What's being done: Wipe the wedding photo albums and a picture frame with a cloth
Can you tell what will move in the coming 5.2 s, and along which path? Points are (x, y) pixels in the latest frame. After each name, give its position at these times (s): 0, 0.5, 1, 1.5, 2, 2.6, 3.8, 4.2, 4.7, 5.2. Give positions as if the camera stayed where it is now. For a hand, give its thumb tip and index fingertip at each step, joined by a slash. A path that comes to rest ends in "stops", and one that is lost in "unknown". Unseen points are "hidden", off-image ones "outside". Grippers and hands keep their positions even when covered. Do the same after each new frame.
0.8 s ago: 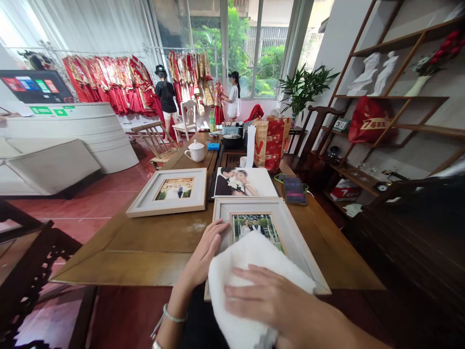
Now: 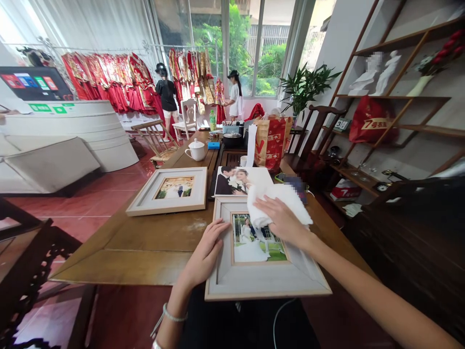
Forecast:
white folded cloth: (278, 207) (296, 283) (285, 198) (301, 284) (290, 201) (310, 287) (316, 230) (291, 281) (314, 243) (268, 214)
right hand: (277, 226)/(252, 207) (331, 302)/(280, 313) (282, 212)/(263, 195) (331, 333)/(264, 293) (296, 220)/(271, 201) (336, 318)/(292, 291) (332, 254)/(300, 230) (314, 312)/(263, 279) (330, 266)/(295, 242) (282, 238)/(250, 219)

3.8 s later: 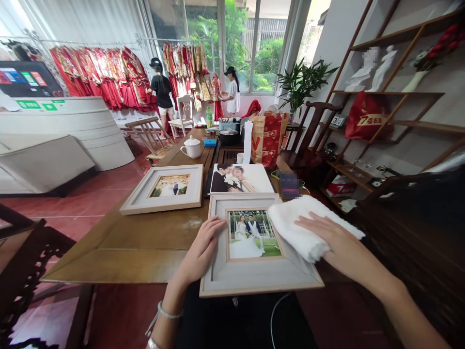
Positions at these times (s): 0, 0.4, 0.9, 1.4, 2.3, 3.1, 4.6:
white folded cloth: (309, 226) (282, 277) (307, 239) (262, 211) (292, 223) (301, 243) (259, 287)
right hand: (324, 249)/(294, 226) (304, 306)/(255, 276) (322, 261)/(288, 239) (276, 234)/(244, 216) (307, 249)/(271, 224) (321, 280)/(278, 241) (274, 321)/(227, 319)

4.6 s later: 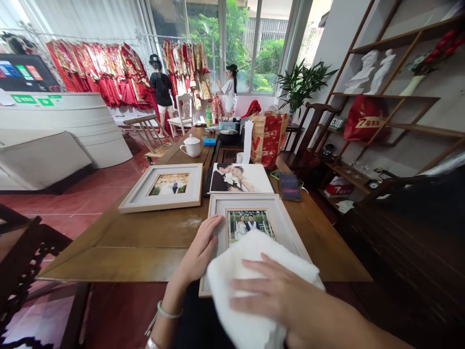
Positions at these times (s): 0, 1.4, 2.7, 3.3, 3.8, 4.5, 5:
white folded cloth: (260, 286) (245, 199) (256, 239) (286, 207) (262, 247) (259, 209) (260, 214)
right hand: (275, 319)/(228, 317) (245, 211)/(226, 206) (262, 271)/(230, 241) (285, 227)/(261, 206) (273, 277)/(232, 253) (257, 225)/(235, 208) (260, 231)/(237, 219)

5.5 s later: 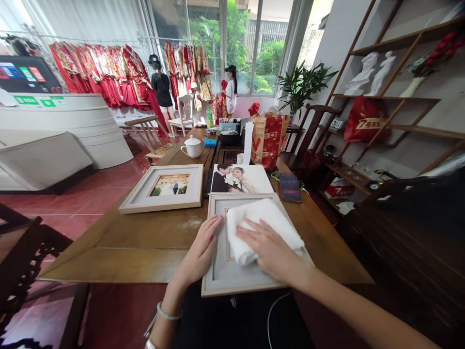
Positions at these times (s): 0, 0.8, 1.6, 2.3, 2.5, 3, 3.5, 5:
white folded cloth: (262, 229) (311, 267) (308, 246) (269, 227) (298, 266) (254, 273) (314, 262) (233, 195)
right hand: (268, 257)/(236, 233) (332, 296)/(279, 267) (317, 273)/(274, 246) (285, 254)/(246, 237) (323, 287)/(277, 268) (258, 311)/(215, 280) (326, 295)/(285, 259) (244, 205)/(227, 198)

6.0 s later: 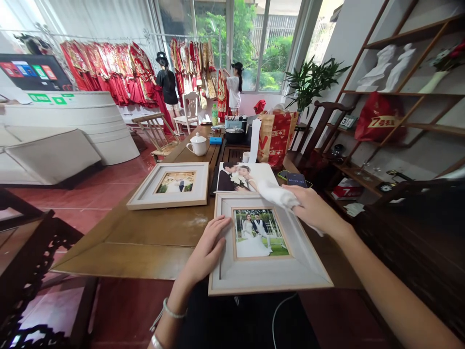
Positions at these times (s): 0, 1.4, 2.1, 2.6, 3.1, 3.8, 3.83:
white folded cloth: (282, 198) (266, 238) (273, 244) (304, 215) (284, 240) (294, 213) (292, 206)
right hand: (290, 205)/(271, 195) (283, 266)/(240, 246) (292, 270)/(251, 247) (299, 235)/(271, 218) (298, 275)/(253, 244) (317, 231)/(292, 211) (314, 224)/(291, 204)

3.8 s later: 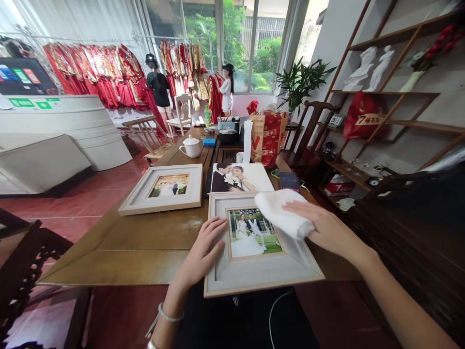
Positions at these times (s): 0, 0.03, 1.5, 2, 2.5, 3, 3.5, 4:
white folded cloth: (285, 210) (283, 204) (312, 256) (296, 220) (293, 236) (291, 222) (311, 247) (256, 256)
left hand: (223, 239)/(231, 223) (223, 239)/(232, 224) (220, 237)/(232, 224) (220, 240)/(232, 224) (214, 244)/(230, 229) (219, 243)/(232, 221) (221, 243)/(233, 221) (221, 238)/(230, 220)
right hand: (307, 227)/(283, 209) (304, 220)/(281, 203) (337, 278)/(287, 255) (299, 242)/(273, 220) (310, 261)/(270, 240) (295, 246)/(263, 225) (332, 271)/(287, 245) (278, 283)/(232, 259)

